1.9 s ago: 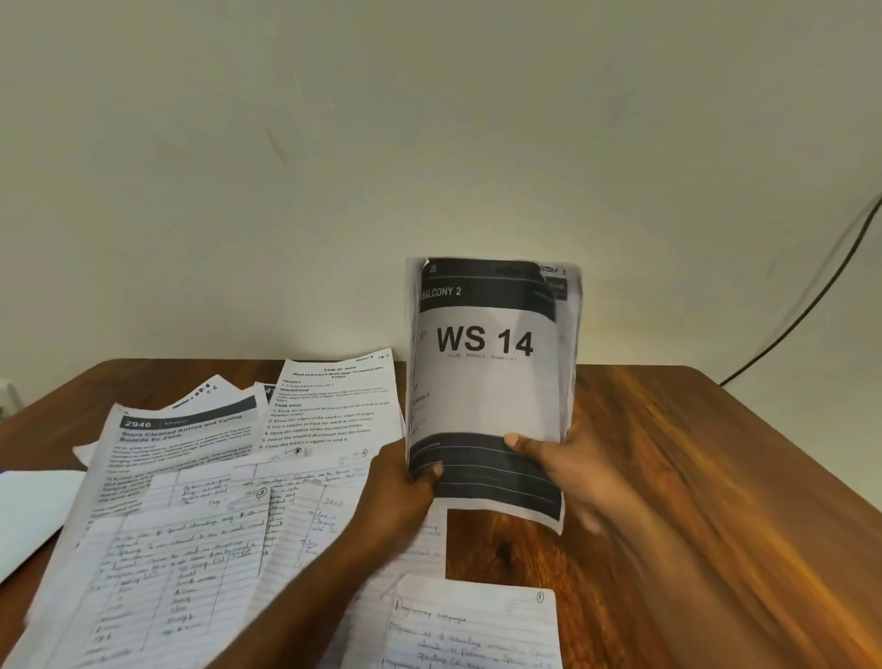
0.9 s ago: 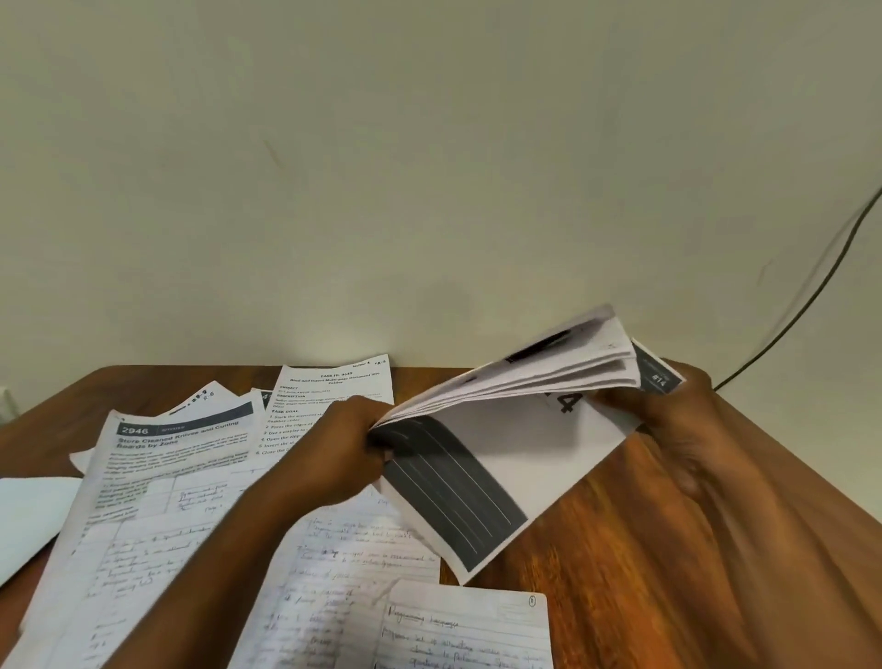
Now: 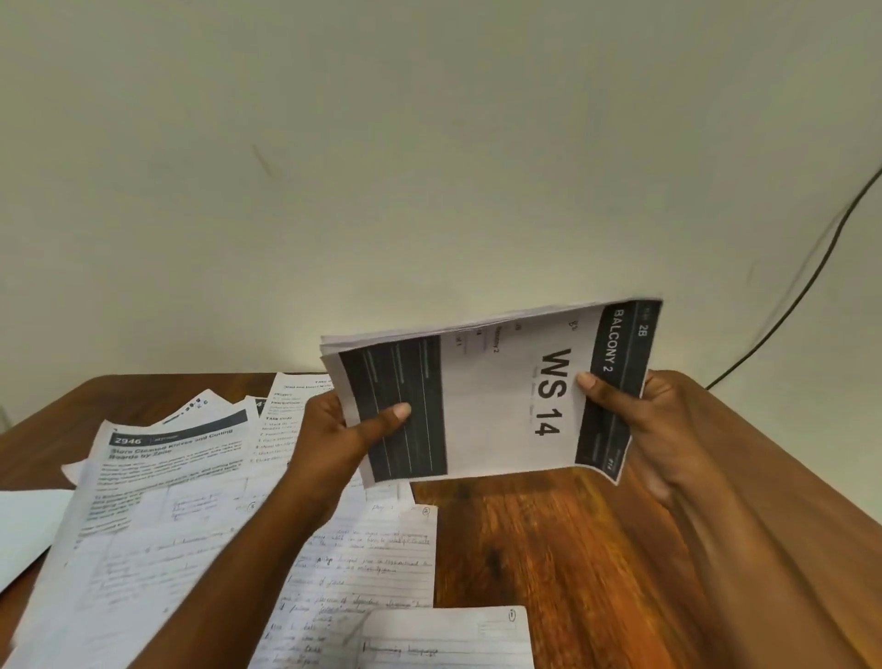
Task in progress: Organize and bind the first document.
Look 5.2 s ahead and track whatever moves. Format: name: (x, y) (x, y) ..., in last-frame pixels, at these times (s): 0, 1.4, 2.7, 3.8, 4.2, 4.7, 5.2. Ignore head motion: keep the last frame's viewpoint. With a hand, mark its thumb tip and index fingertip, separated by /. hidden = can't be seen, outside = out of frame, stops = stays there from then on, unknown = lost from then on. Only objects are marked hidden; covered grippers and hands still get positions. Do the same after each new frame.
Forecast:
WS 14 printed paper stack: (493, 397) (455, 438) (432, 470) (402, 493) stops
small metal stapler: hidden hidden hidden outside outside outside (571, 574)
left hand: (400, 400)/(383, 398) (398, 471)/(373, 458) (519, 551)/(508, 483) (519, 532)/(537, 510) (515, 543)/(534, 515) (517, 537)/(542, 514) (518, 535)/(538, 510)
right hand: (585, 385)/(582, 368) (561, 502)/(562, 491) (557, 502)/(552, 483) (668, 590)/(694, 578) outside/(776, 664) outside (555, 564)/(566, 571)

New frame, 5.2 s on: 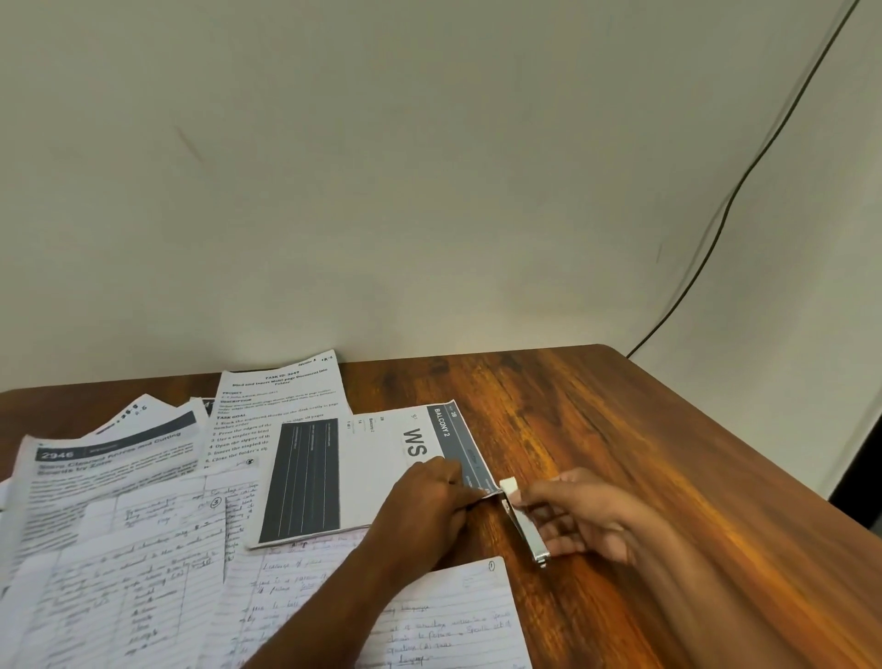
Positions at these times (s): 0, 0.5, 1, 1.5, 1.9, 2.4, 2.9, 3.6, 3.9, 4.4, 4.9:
small metal stapler: (524, 523) (509, 500) (490, 508) (508, 494) (504, 495) (512, 498) (510, 499) (513, 507) stops
left hand: (477, 496)/(493, 472) (478, 508)/(488, 489) (481, 504)/(483, 496) (476, 502)/(486, 482) (479, 504)/(485, 484) (479, 513)/(485, 490) (481, 514)/(487, 492) stops
right hand: (510, 515)/(519, 521) (495, 486)/(496, 500) (485, 481)/(488, 492) (492, 472)/(490, 489) (486, 468)/(484, 492) (496, 466)/(489, 484) (487, 459)/(485, 485) (489, 471)/(489, 493) stops

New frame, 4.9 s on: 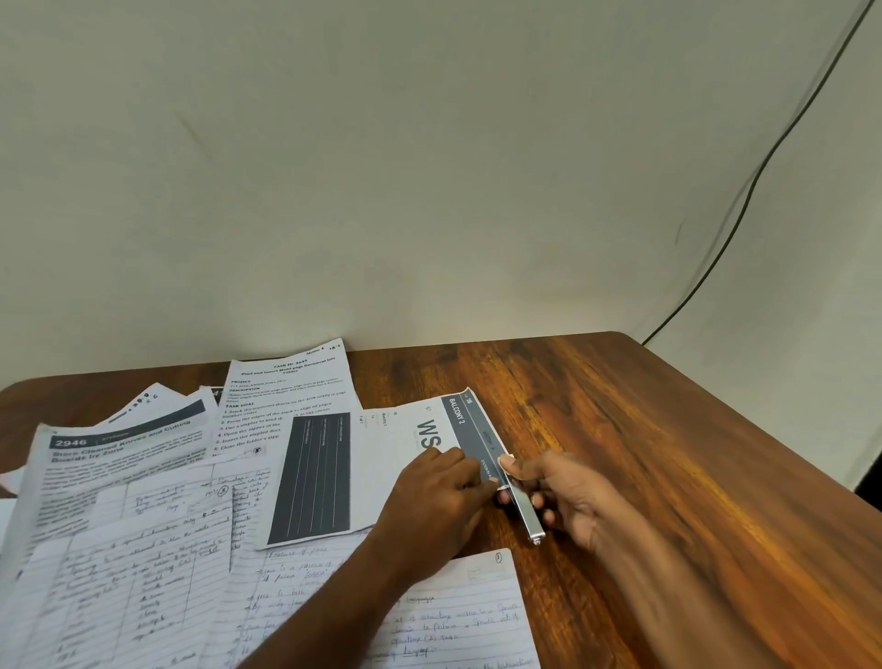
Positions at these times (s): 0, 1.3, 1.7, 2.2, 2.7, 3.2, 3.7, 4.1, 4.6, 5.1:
WS 14 printed paper stack: (380, 465) (380, 463) (378, 464) (387, 462) (458, 443) (475, 446) (482, 451) (449, 402) (503, 415) (573, 431)
small metal stapler: (524, 505) (578, 527) (572, 521) stops
left hand: (492, 512)/(495, 489) (489, 516)/(494, 487) (485, 504)/(494, 469) (493, 492)/(494, 464) (439, 437)/(417, 408) (425, 433)/(368, 390) (404, 420)/(401, 416) (370, 403)/(369, 400) (441, 435)/(436, 403) (529, 455)/(520, 422)
right hand: (499, 464)/(501, 478) (538, 500)/(573, 495) (501, 456)/(529, 484) (515, 446)/(512, 455) (571, 414)/(571, 418) (608, 399)/(613, 394) (588, 403)/(591, 397) (518, 445)/(524, 422) (590, 427)/(591, 419) (671, 448)/(667, 438)

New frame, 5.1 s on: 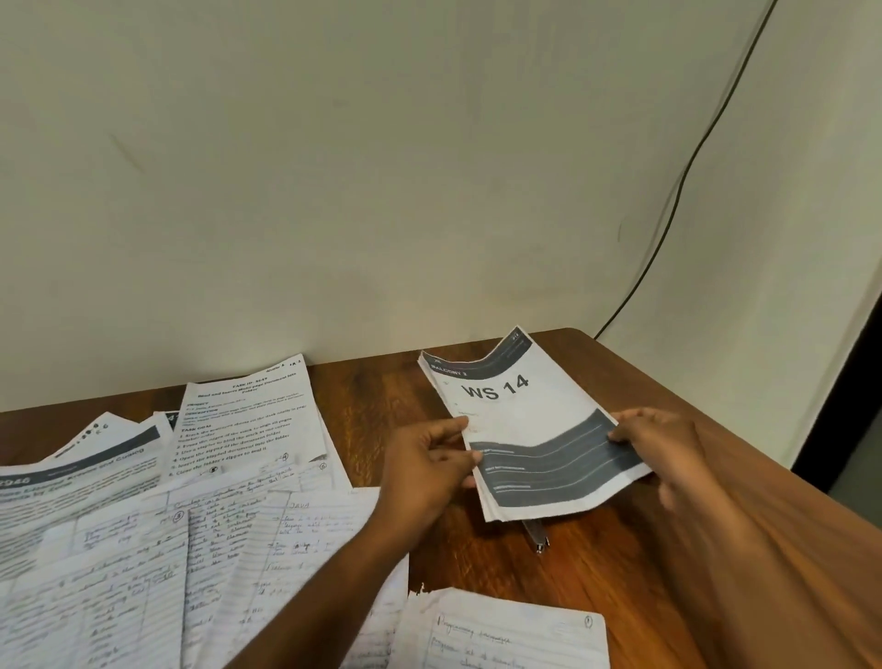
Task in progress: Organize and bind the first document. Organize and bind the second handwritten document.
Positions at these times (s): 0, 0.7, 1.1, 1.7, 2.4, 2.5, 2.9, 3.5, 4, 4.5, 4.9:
WS 14 printed paper stack: (524, 425) (688, 524) (442, 514) stops
handwritten lined sheet with headings: (503, 635) (503, 635) (503, 635) outside (355, 621) (331, 625) (329, 631) (334, 627) (339, 624) (336, 623) (312, 625)
left hand: (478, 452)/(470, 421) (620, 542)/(596, 508) (600, 562)/(585, 501) (441, 667)/(418, 550) (289, 542)/(284, 503) (271, 538)/(264, 504) (288, 511)/(272, 518) (258, 501)/(224, 468) (271, 507)/(243, 497) (278, 517)/(259, 487) (251, 509)/(240, 474)
right hand: (612, 433)/(608, 424) (739, 516)/(754, 516) (685, 498)/(715, 486) (524, 652)/(533, 617) (381, 518)/(399, 493) (362, 494)/(385, 485) (362, 500)/(376, 505) (375, 504)/(367, 503) (364, 511)/(356, 493) (350, 530)/(349, 495) (329, 538)/(349, 476)

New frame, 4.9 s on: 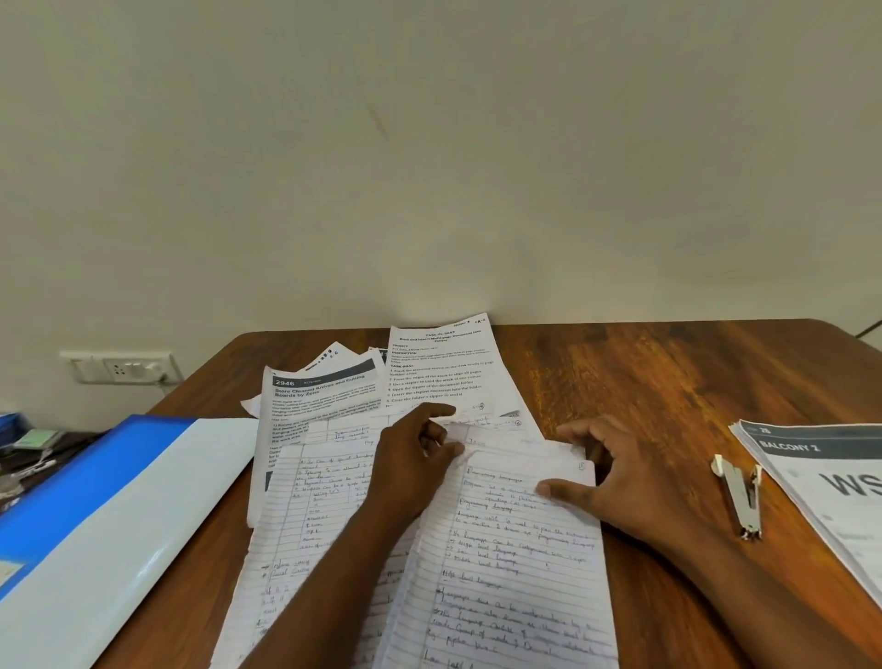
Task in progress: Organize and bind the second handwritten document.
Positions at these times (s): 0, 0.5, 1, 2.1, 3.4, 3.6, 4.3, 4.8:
handwritten lined sheet with headings: (507, 566) (533, 555) (528, 557) (354, 601) (423, 638) (444, 624) (457, 617) (465, 609)
densely handwritten lined sheet: (430, 593) (430, 593) (430, 593) (544, 575) (595, 590) (602, 587) (606, 583) (609, 599)
handwritten lined sheet with a table: (303, 535) (303, 535) (303, 535) (130, 613) outside outside (224, 624) (260, 580)
left hand: (461, 446)/(454, 414) (442, 436)/(433, 410) (489, 450)/(466, 410) (328, 471)/(329, 493) (379, 529)/(381, 549) (406, 503)/(408, 514) (433, 486)/(450, 479) (467, 469)/(478, 465)
right hand: (540, 492)/(555, 439) (545, 481)/(561, 445) (552, 478)/(558, 455) (531, 469)/(535, 475) (531, 501)/(538, 466) (530, 504)/(533, 468) (532, 501)/(535, 468) (521, 524)/(516, 480)

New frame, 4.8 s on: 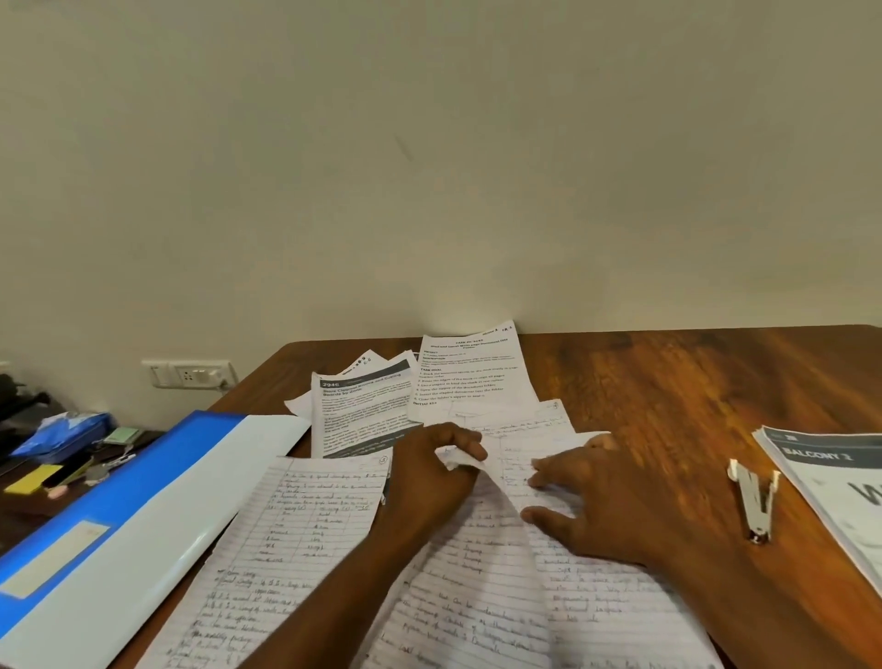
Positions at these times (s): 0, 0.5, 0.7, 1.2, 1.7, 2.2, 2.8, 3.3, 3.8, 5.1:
handwritten lined sheet with headings: (469, 586) (515, 552) (512, 556) (498, 549) (502, 568) (497, 574) (496, 568) (495, 565) (530, 557) (591, 566)
densely handwritten lined sheet: (606, 586) (647, 615) (653, 602) (631, 577) (631, 577) (633, 570) (620, 564) (612, 562) (642, 562) (583, 423)
handwritten lined sheet with columns: (503, 425) (503, 425) (503, 425) (503, 425) (503, 425) (503, 425) (503, 425) (520, 424) (530, 415) (444, 461)
left hand: (476, 460)/(485, 456) (465, 435)/(469, 428) (470, 442)/(478, 434) (488, 451)/(491, 440) (509, 463)/(508, 439) (508, 453)/(512, 461) (507, 449)/(507, 451) (505, 449)/(507, 455) (528, 438)/(527, 442) (547, 430)/(546, 418)
right hand: (524, 512)/(526, 475) (522, 511)/(515, 513) (531, 491)/(526, 491) (546, 459)/(551, 439) (543, 470)/(538, 448) (575, 453)/(601, 429) (593, 436)/(593, 431) (572, 462)/(580, 438) (584, 438)/(587, 432) (574, 444)/(574, 427)

